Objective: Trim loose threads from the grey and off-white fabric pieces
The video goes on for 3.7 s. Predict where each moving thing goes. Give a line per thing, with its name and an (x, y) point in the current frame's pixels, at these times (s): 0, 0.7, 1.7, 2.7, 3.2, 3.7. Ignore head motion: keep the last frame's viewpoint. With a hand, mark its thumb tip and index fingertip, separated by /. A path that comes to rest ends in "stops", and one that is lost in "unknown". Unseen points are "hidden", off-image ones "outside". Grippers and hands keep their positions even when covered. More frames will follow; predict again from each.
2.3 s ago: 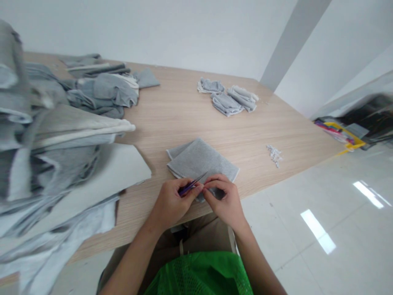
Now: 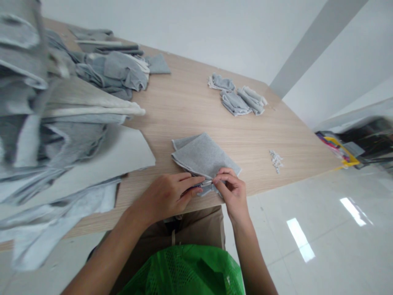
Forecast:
purple thread snips: (197, 185) (188, 189) (178, 188) (179, 188) (179, 188) (171, 179)
left hand: (200, 191)/(206, 180) (193, 195)/(199, 183) (185, 194)/(186, 180) (186, 194)/(188, 181) (186, 195)/(188, 181) (177, 185)/(179, 171)
right hand: (215, 180)/(213, 181) (218, 180)/(216, 181) (284, 159)/(279, 159) (283, 158)/(280, 159) (294, 152)/(287, 148) (251, 181)/(250, 170)

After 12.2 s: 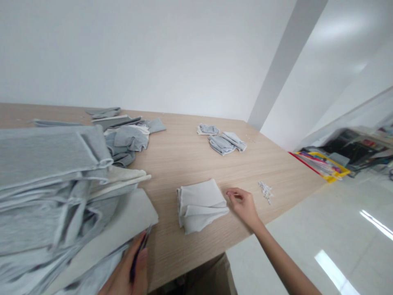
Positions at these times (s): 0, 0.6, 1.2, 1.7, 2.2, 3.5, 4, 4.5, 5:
purple thread snips: (141, 248) (142, 249) (143, 250) (144, 249) (142, 250) (173, 233) (175, 233) (174, 239) (177, 239)
left hand: (144, 256)/(143, 236) (147, 256)/(146, 236) (147, 258)/(146, 236) (148, 257)/(147, 236) (148, 256)/(147, 236) (177, 236)/(180, 219) (178, 238)/(181, 223) (180, 242)/(181, 225) (182, 244)/(183, 228)
right hand: (230, 194)/(225, 193) (212, 199)/(211, 199) (222, 190)/(220, 193) (260, 187)/(255, 185) (233, 204)/(225, 195) (198, 230)/(191, 228) (197, 229)/(195, 230) stops

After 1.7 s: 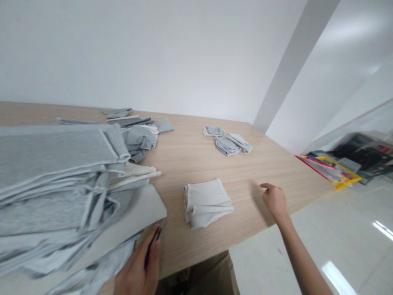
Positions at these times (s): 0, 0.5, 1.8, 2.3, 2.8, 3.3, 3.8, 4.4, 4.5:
purple thread snips: (154, 240) (152, 241) (180, 226) (182, 227) (181, 232) (184, 233) stops
left hand: (157, 247)/(157, 228) (157, 247)/(157, 228) (184, 230)/(187, 215) (185, 232)/(188, 218) (187, 236)/(188, 220) (189, 238)/(190, 223) (192, 235)/(194, 220) stops
right hand: (265, 189)/(260, 186) (238, 203)/(231, 194) (204, 226)/(198, 223) (203, 224)/(201, 225) stops

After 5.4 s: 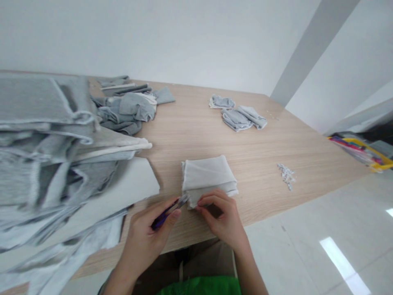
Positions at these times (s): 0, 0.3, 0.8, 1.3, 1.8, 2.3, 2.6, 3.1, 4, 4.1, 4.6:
purple thread snips: (170, 211) (166, 207) (163, 210) (160, 204) (159, 202) (158, 203) (158, 203) (186, 169) (182, 168) stops
left hand: (179, 211)/(180, 200) (173, 210)/(173, 198) (171, 210)/(173, 199) (167, 204)/(168, 195) (164, 203)/(167, 193) (164, 204)/(167, 194) (169, 202)/(167, 193) (190, 175)/(193, 173) (190, 170)/(190, 175) (191, 171)/(191, 175) (191, 172)/(192, 176)
right hand: (199, 209)/(197, 209) (204, 208)/(200, 210) (292, 165)/(295, 155) (283, 168)/(276, 154) (190, 191)/(180, 184) (191, 183)/(182, 179) (192, 181)/(188, 172) (192, 177)/(190, 174) (194, 176)/(195, 173) (196, 174)/(195, 173) (198, 175)/(194, 166)

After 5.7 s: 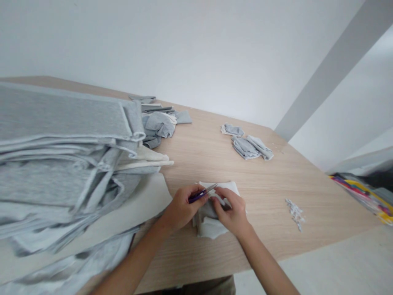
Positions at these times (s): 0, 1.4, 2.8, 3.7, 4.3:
left hand: (210, 196)/(210, 198) (212, 200)/(210, 204) (212, 199)/(210, 203) (207, 194)/(210, 187) (212, 204)/(213, 193)
right hand: (216, 199)/(213, 191) (214, 204)/(210, 200) (213, 199)/(212, 200) (218, 194)/(214, 203) (218, 195)/(213, 203)

